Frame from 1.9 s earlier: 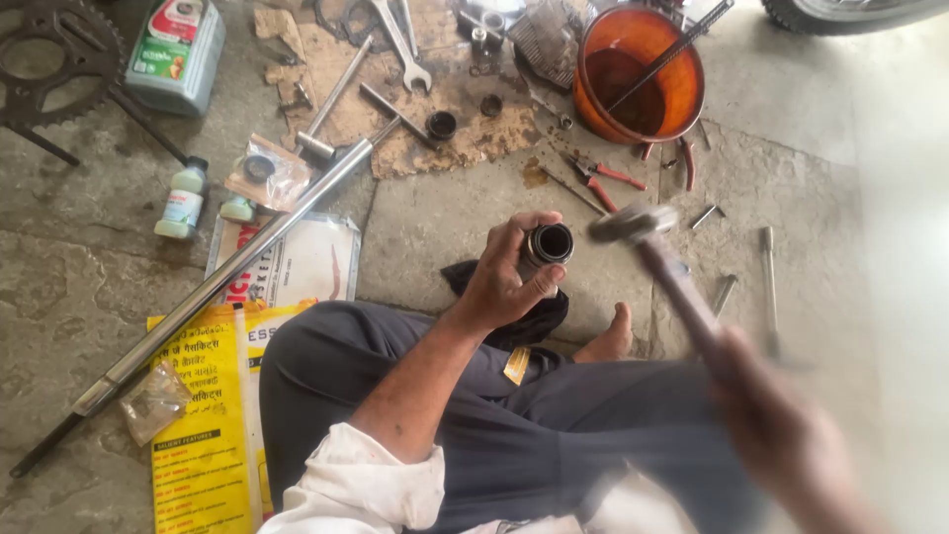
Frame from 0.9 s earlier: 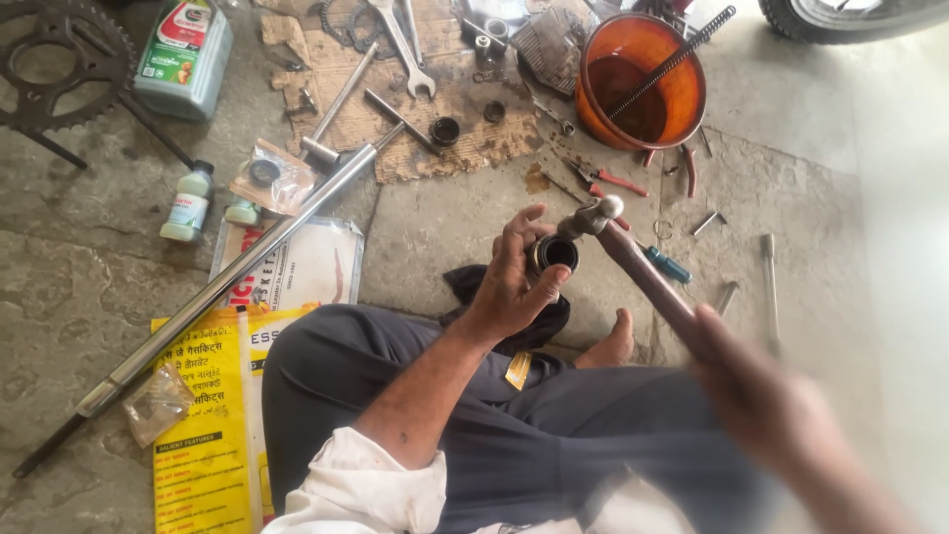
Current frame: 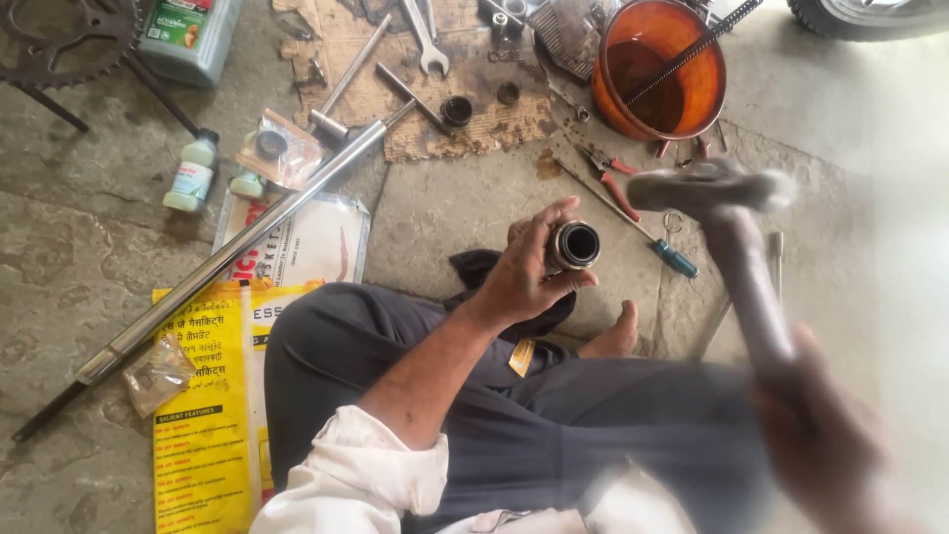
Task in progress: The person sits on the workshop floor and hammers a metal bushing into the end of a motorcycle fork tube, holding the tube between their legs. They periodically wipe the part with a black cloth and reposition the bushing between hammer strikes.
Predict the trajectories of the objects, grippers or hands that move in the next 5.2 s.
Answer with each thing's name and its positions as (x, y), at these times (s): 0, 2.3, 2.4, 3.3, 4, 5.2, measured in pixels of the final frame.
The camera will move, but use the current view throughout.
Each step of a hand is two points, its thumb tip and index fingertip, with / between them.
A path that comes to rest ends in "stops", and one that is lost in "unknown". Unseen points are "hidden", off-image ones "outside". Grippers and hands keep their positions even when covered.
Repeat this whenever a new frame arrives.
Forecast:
ball-peen hammer with wooden handle: (753, 297) (658, 299) (680, 293) (700, 316) (689, 307) (672, 301)
right hand: (767, 388)/(799, 341) (732, 361)/(722, 320) (723, 378)/(736, 325) (729, 403)/(747, 354) (749, 381)/(759, 343) (709, 377)/(718, 328)

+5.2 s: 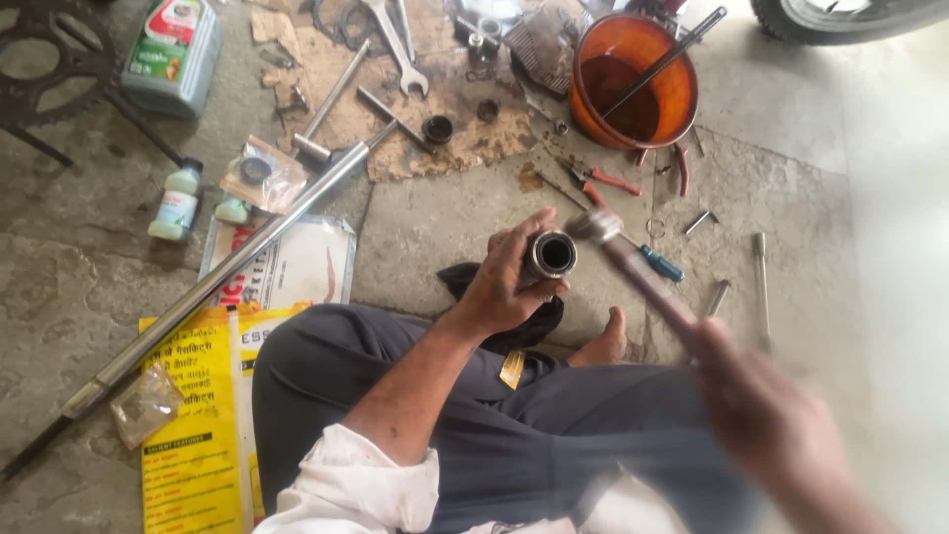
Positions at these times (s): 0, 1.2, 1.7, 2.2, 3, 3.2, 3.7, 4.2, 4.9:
ball-peen hammer with wooden handle: (663, 300) (680, 299) (675, 244) (631, 269) (648, 259) stops
silver outer fork tube: (546, 266) (542, 256) (543, 256) (497, 211) (363, 246) (368, 223) stops
black cloth: (529, 322) (529, 322) (529, 322) (529, 322) (580, 257) (660, 217) (693, 195) (733, 182) (576, 265)
small dark metal bushing ring: (486, 111) (486, 111) (486, 111) (486, 111) (486, 111) (486, 111) (518, 143) (561, 185) hidden
left hand: (567, 288)/(547, 212) (563, 276)/(542, 200) (560, 283)/(539, 204) (516, 233)/(499, 190) (438, 215)/(427, 176) (439, 204)/(425, 161) (475, 103)/(480, 91) (553, 203)/(555, 168) (523, 262)/(517, 229)
right hand: (703, 374)/(709, 324) (698, 376)/(713, 322) (684, 331)/(697, 284) (640, 294)/(642, 296) (536, 294)/(526, 285) (594, 257)/(577, 255) (615, 250)/(595, 236) (609, 219)/(574, 213) (506, 274)/(505, 258)

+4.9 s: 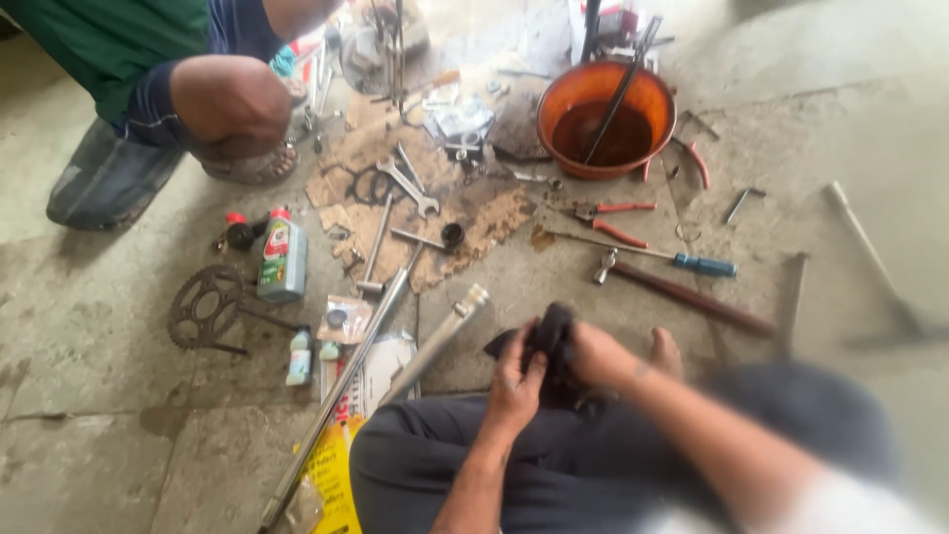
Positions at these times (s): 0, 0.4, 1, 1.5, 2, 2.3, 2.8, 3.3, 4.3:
left hand: (540, 350)/(529, 321) (540, 351)/(540, 335) (538, 360)/(528, 334) (541, 353)/(521, 325) (543, 352)/(521, 320) (541, 358)/(529, 326) (546, 360)/(527, 325) (552, 360)/(505, 318) (543, 357)/(522, 327)
right hand: (572, 350)/(567, 335) (566, 350)/(555, 336) (555, 341)/(545, 346) (548, 338)/(540, 342) (550, 349)/(534, 341) (539, 338)/(534, 345) (544, 338)/(531, 342) (553, 332)/(536, 329) (541, 341)/(530, 340)

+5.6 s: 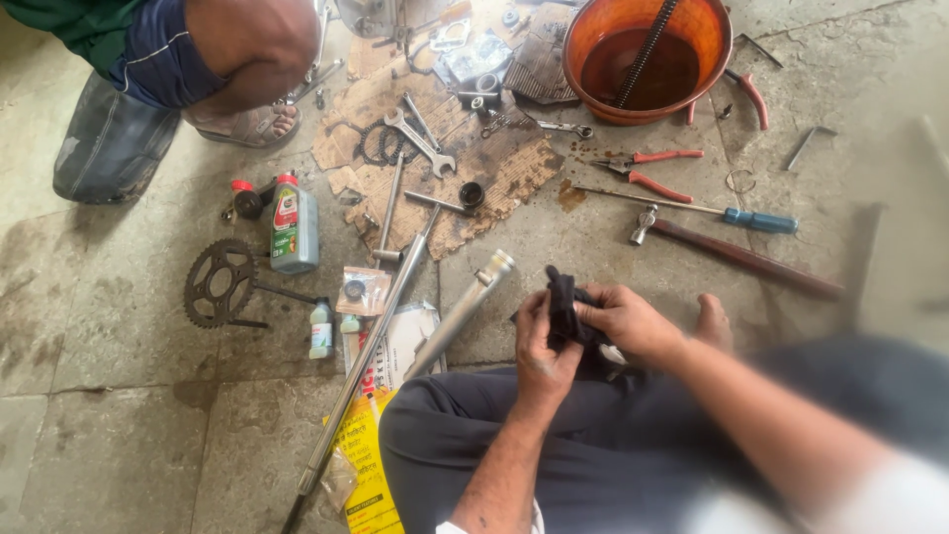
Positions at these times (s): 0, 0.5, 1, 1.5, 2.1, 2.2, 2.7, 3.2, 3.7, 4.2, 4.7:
black cloth: (566, 317) (567, 322) (583, 318) (564, 336) (555, 329) (557, 329) (554, 334) (592, 316) (558, 329) (556, 320) (583, 319)
small dark metal bushing ring: hidden hidden (530, 311) (540, 328) (534, 324) (534, 323) (534, 320) (533, 318) (521, 319) (509, 321) (524, 312)
left hand: (581, 326)/(562, 290) (576, 330)/(558, 289) (533, 327)/(533, 295) (551, 344)/(547, 307) (545, 338)/(539, 302) (551, 341)/(542, 304) (527, 330)/(542, 313) (518, 321)/(539, 309) (530, 333)/(548, 314) (499, 324)/(513, 304) (507, 315)/(517, 313)
right hand: (572, 313)/(564, 316) (568, 319)/(565, 320) (600, 307)/(577, 292) (582, 355)/(560, 337) (576, 352)/(557, 334) (573, 350)/(557, 339) (585, 350)/(567, 332) (607, 307)/(592, 297) (578, 377)/(562, 348) (596, 341)/(589, 340) (600, 302)/(585, 299)

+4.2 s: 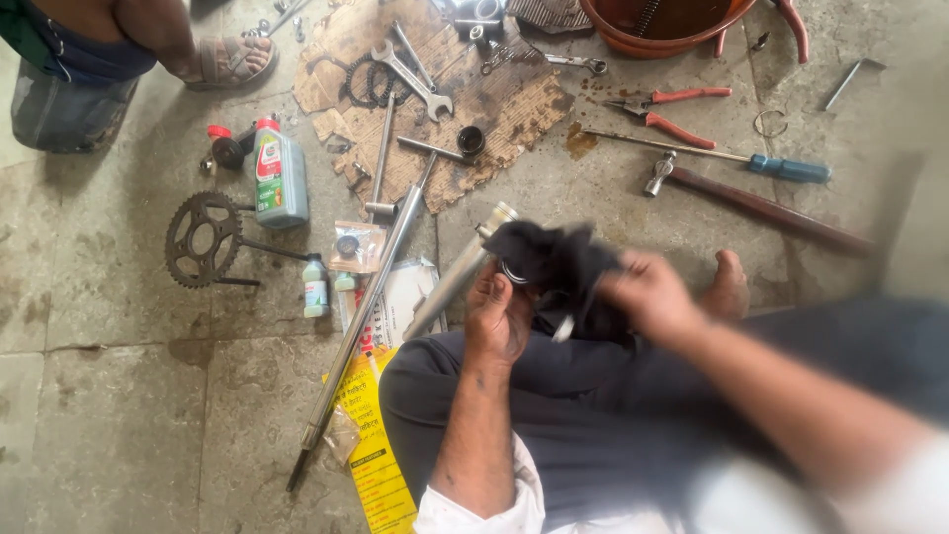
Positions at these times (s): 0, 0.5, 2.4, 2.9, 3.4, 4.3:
silver outer fork tube: (457, 273) (457, 273) (457, 273) (457, 273) (457, 273) (495, 187)
black cloth: (564, 270) (597, 268) (624, 163) (650, 211) (630, 275) (630, 275)
small dark metal bushing ring: (512, 271) (527, 262) hidden (555, 205) (606, 241) (678, 148)
left hand: (502, 275)/(516, 253) (510, 265)/(520, 263) (670, 177)/(667, 130) (551, 212)/(545, 186) (596, 241)/(572, 206) (515, 207)/(485, 167)
right hand: (604, 290)/(597, 290) (610, 249)/(593, 246) (659, 188)/(648, 189) (691, 176)/(719, 123) (617, 269)/(591, 213) (671, 168)/(676, 132)

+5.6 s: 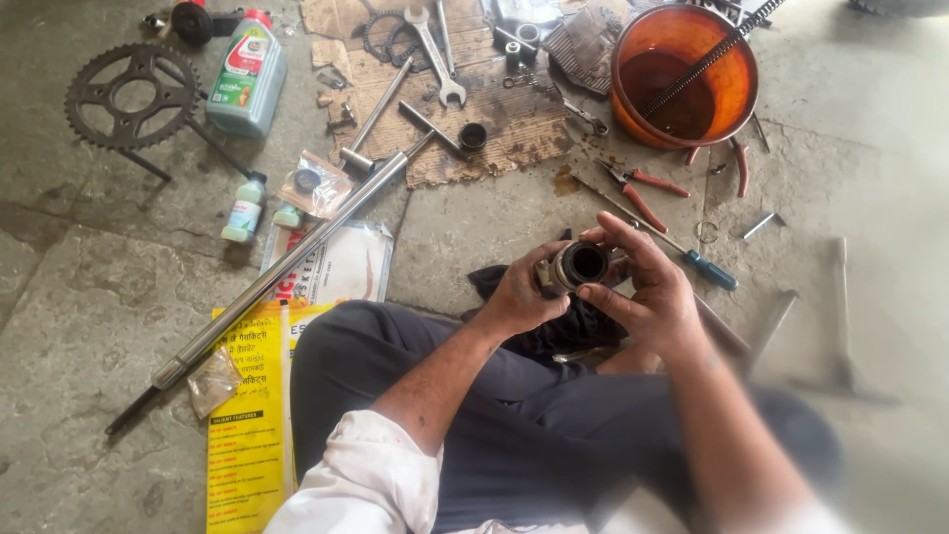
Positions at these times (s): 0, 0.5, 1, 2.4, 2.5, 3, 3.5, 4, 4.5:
ball-peen hammer with wooden handle: (712, 322) (712, 322) (712, 322) (680, 261) (690, 249) (728, 267) (685, 284) (687, 320) (736, 302)
silver outer fork tube: (558, 274) (553, 267) (535, 270) (534, 261) (539, 260) (543, 267) (539, 268) (543, 276) (553, 276)
small dark metal bushing ring: (587, 263) (587, 253) (563, 254) (552, 241) (558, 239) (568, 240) (567, 243) (573, 247) (580, 253)
left hand: (569, 298)/(579, 251) (595, 306)/(542, 222) (596, 269)/(544, 237) (575, 258)/(541, 222) (580, 257)/(545, 222) (590, 255)/(557, 224) (592, 261)/(559, 228) (603, 279)/(564, 234) (603, 268)/(570, 235)
right hand: (582, 295)/(602, 216) (580, 283)/(613, 211) (553, 280)/(586, 214) (675, 275)/(687, 280) (685, 269)/(703, 255) (748, 303)/(758, 252) (704, 318)/(707, 275) (701, 343)/(693, 299) (747, 326)/(757, 286)

